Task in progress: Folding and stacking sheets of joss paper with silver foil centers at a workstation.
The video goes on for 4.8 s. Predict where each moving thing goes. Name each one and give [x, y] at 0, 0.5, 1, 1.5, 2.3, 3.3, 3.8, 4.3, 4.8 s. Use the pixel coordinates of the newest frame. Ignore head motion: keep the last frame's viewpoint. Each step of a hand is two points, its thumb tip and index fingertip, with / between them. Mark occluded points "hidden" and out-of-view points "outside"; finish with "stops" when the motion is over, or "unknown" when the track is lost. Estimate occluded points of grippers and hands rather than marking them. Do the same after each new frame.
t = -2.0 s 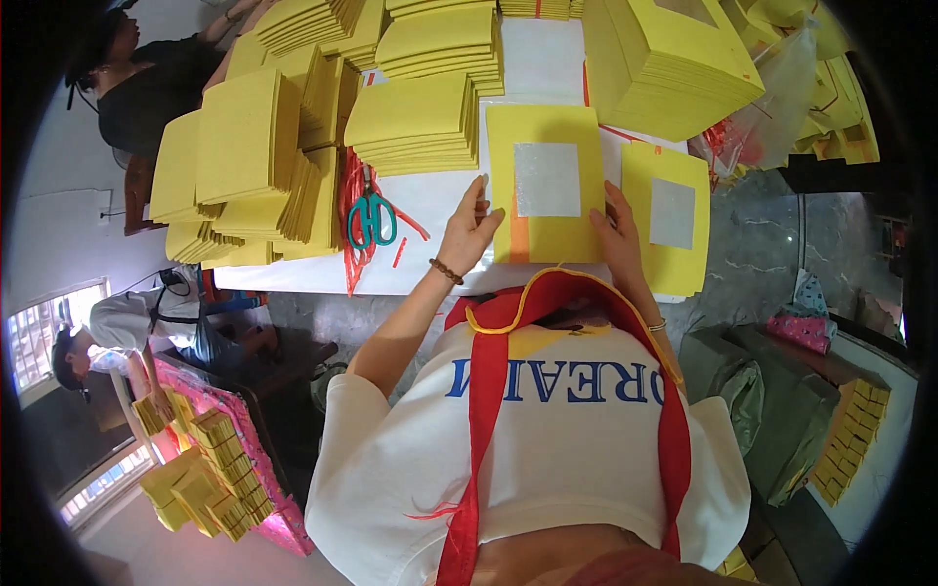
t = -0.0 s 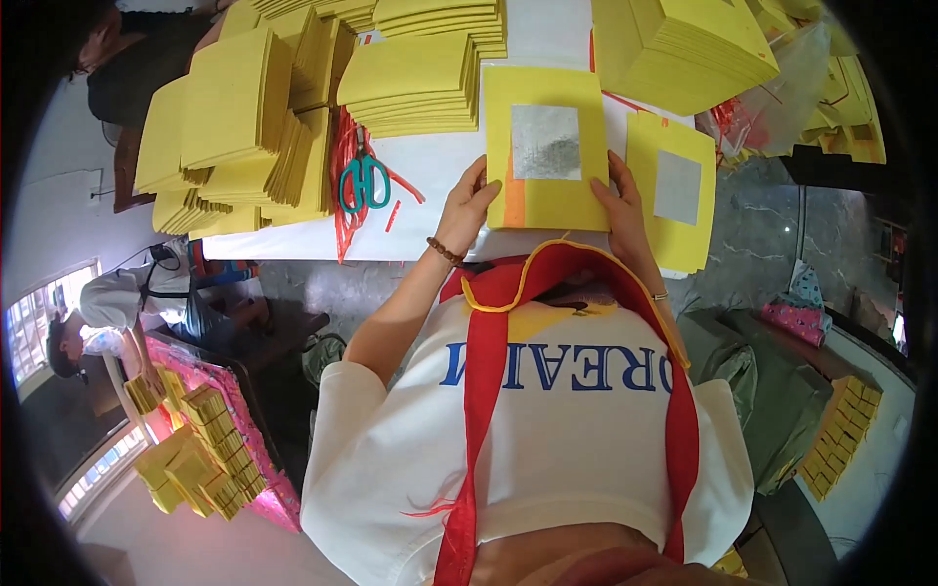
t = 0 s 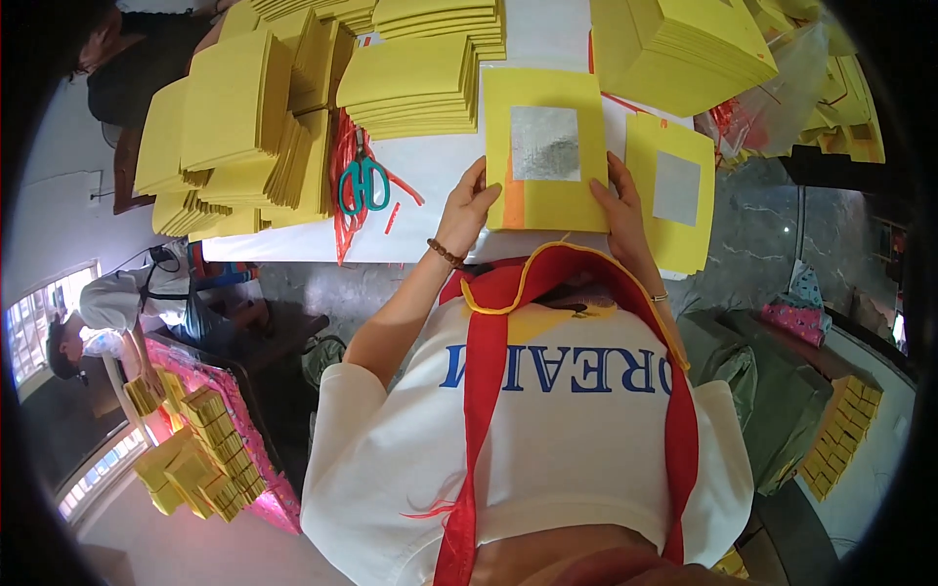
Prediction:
stack of folded yellow joss paper: [407, 85] [407, 85] [407, 85] [416, 88] [417, 83] [395, 87] [542, 138] [549, 80] [544, 81]
yellow joss paper sheets with silver foil: [545, 145] [545, 150] [535, 193] stops
left hand: [498, 186]/[491, 160] [492, 193]/[486, 161] [465, 180]/[461, 149] [371, 80]/[367, 88] [383, 75]/[395, 81] [348, 108]/[351, 77] [507, 178]/[494, 103] [465, 91]/[453, 40] [476, 81]/[455, 31]
right hand: [594, 182]/[604, 154] [592, 184]/[613, 155] [595, 186]/[612, 157] [464, 85]/[464, 57] [458, 92]/[461, 64] [449, 93]/[494, 53] [568, 179]/[606, 112] [603, 101]/[578, 85] [578, 101]/[534, 93]

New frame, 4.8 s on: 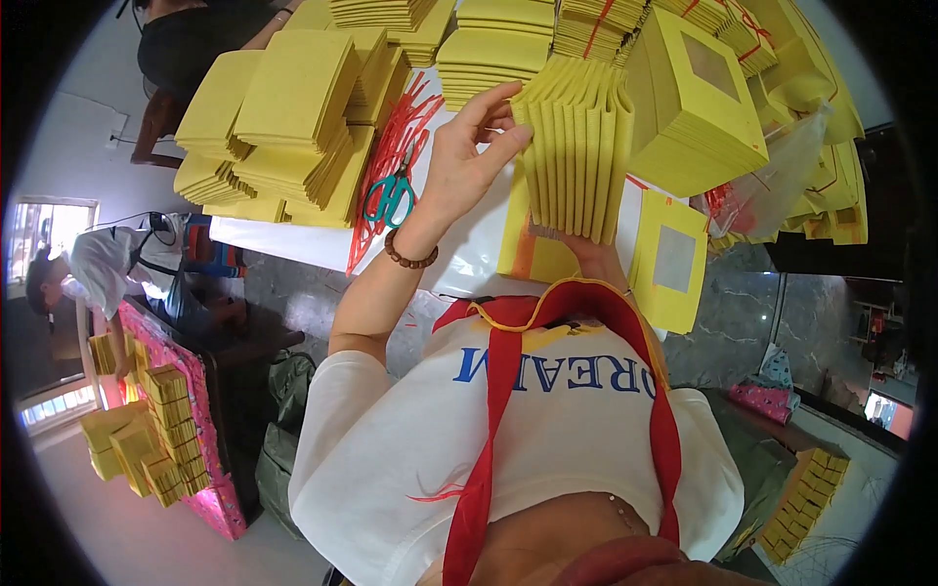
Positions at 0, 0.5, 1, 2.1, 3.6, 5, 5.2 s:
stack of folded yellow joss paper: [575, 146] [570, 153] [564, 155] [542, 158] [447, 129] stops
yellow joss paper sheets with silver foil: [545, 242] [545, 242] [545, 242] [545, 242] [545, 242] [565, 211] [566, 209]
left hand: [528, 134]/[520, 89] [529, 131]/[527, 97] [538, 130]/[515, 102] [470, 147]/[464, 124] [409, 154]/[398, 138] [517, 272]/[526, 256] [519, 252]/[519, 246]
right hand: [596, 170]/[560, 156] [591, 174]/[557, 161] [596, 176]/[561, 159] [579, 172]/[569, 155] [628, 232]/[627, 220] [594, 257]/[593, 247] [614, 251]/[597, 247]

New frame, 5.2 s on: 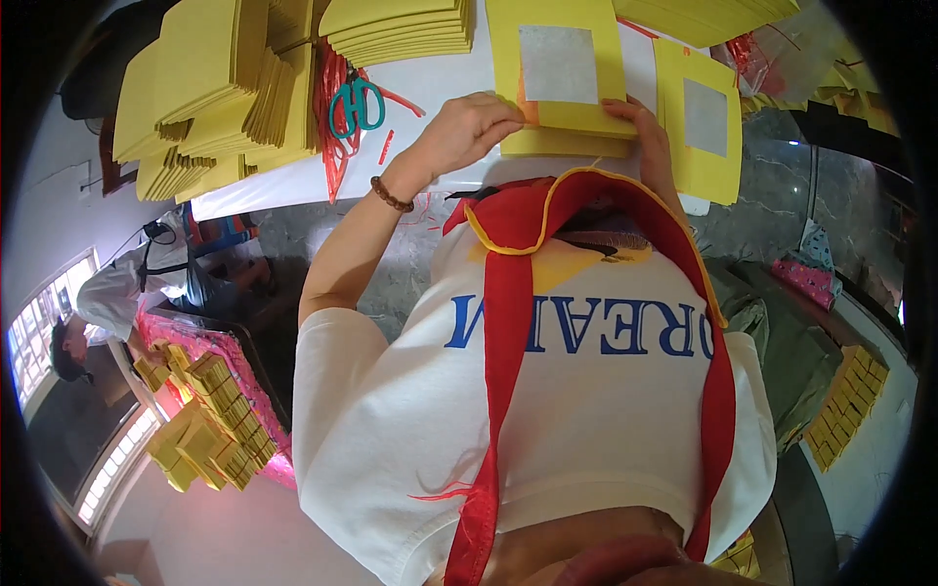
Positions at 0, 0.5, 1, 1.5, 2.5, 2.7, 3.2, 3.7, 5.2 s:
yellow joss paper sheets with silver foil: [558, 64] [559, 61] [561, 63] [566, 87] [558, 79] [562, 69] [560, 79] [558, 76] outside
left hand: [515, 127]/[516, 121] [512, 108]/[510, 109] [488, 106]/[521, 79] [502, 126]/[508, 116] [497, 92]/[484, 89] [568, 114]/[568, 75] [577, 119]/[579, 74] [561, 110]/[558, 64] [390, 21]/outside
right hand: [633, 112]/[611, 109] [614, 121]/[607, 104] [613, 127]/[631, 84] [604, 144]/[602, 123] [602, 101]/[607, 84] [599, 101]/[604, 82] [581, 98]/[595, 56] [562, 114]/[580, 68] [480, 12]/outside

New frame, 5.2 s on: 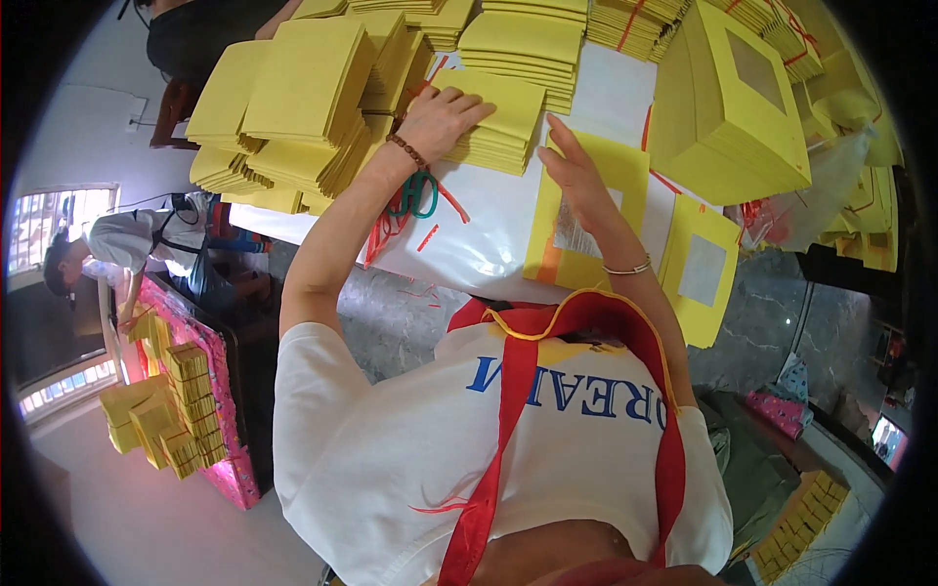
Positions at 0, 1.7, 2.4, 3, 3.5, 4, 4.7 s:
stack of folded yellow joss paper: [491, 126] [481, 125] [472, 127] [513, 39] outside outside outside
left hand: [466, 122]/[489, 104] [446, 109]/[457, 109] [431, 121]/[428, 86] [367, 66]/[440, 32] outside outside outside
right hand: [543, 146]/[544, 122] [508, 158]/[518, 145] [523, 158]/[565, 134] [562, 88]/[566, 69] [527, 13]/[590, 19] [640, 223]/[648, 203] [639, 246]/[642, 234]

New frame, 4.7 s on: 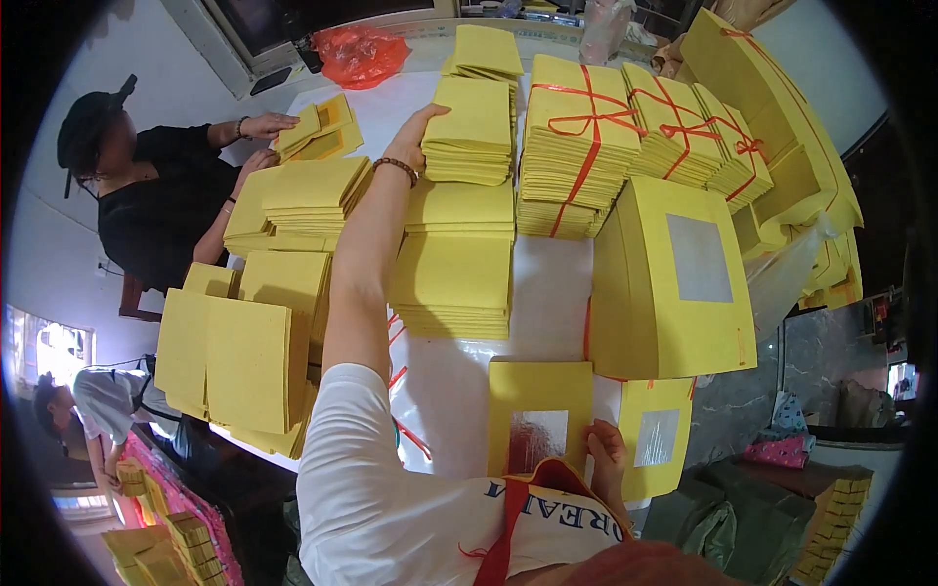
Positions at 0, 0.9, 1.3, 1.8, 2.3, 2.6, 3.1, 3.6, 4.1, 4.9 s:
left hand: [447, 106]/[459, 114] [440, 85]/[437, 106] [395, 111]/[399, 112] [486, 419]/[477, 393] [496, 434]/[484, 403] [493, 436]/[489, 406] [485, 465]/[495, 448] [487, 473]/[493, 458] [504, 484]/[511, 471] [504, 458]/[504, 455]
right hand: [591, 438]/[593, 424] [596, 433]/[599, 418] [603, 439]/[605, 425] [593, 432]/[606, 404] [583, 429]/[591, 400] [588, 429]/[592, 401] [574, 451]/[576, 432] [586, 450]/[588, 434] [586, 456]/[566, 449] [586, 459]/[570, 446]

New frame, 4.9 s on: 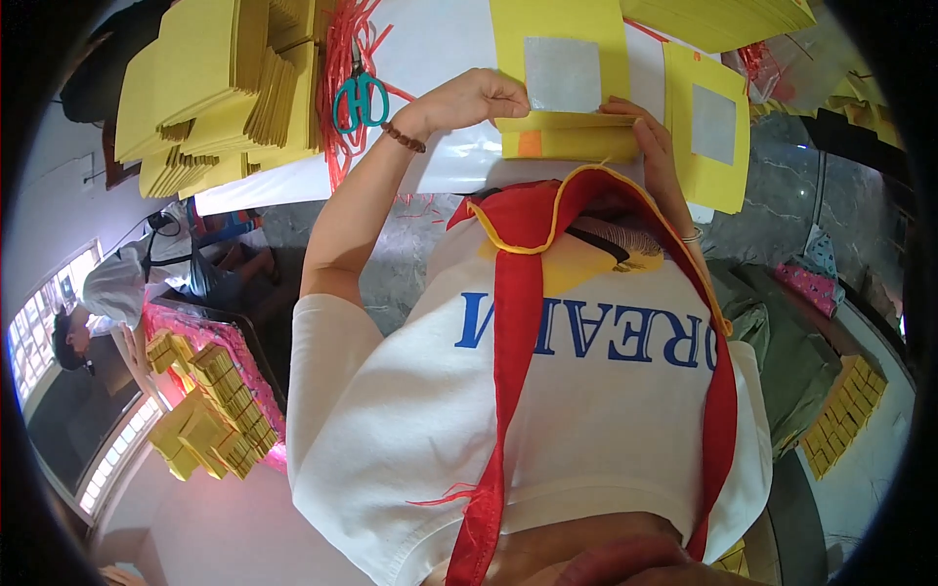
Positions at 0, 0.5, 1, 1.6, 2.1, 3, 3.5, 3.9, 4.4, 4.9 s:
yellow joss paper sheets with silver foil: [563, 72] [563, 69] [562, 69] [562, 71] [561, 73] [569, 99] [565, 87] stops
left hand: [524, 110]/[524, 115] [526, 107]/[526, 112] [525, 105]/[527, 110] [530, 140]/[558, 126] [524, 147]/[541, 123] [493, 122]/[529, 106] [513, 94]/[509, 94] [511, 86]/[508, 89] [497, 72]/[486, 64] [587, 122]/[579, 66]
right hand: [631, 118]/[608, 108] [607, 127]/[608, 103] [609, 128]/[609, 103] [612, 120]/[609, 102] [613, 122]/[612, 100] [611, 142]/[619, 106] [608, 113]/[613, 89] [606, 107]/[614, 82] stops

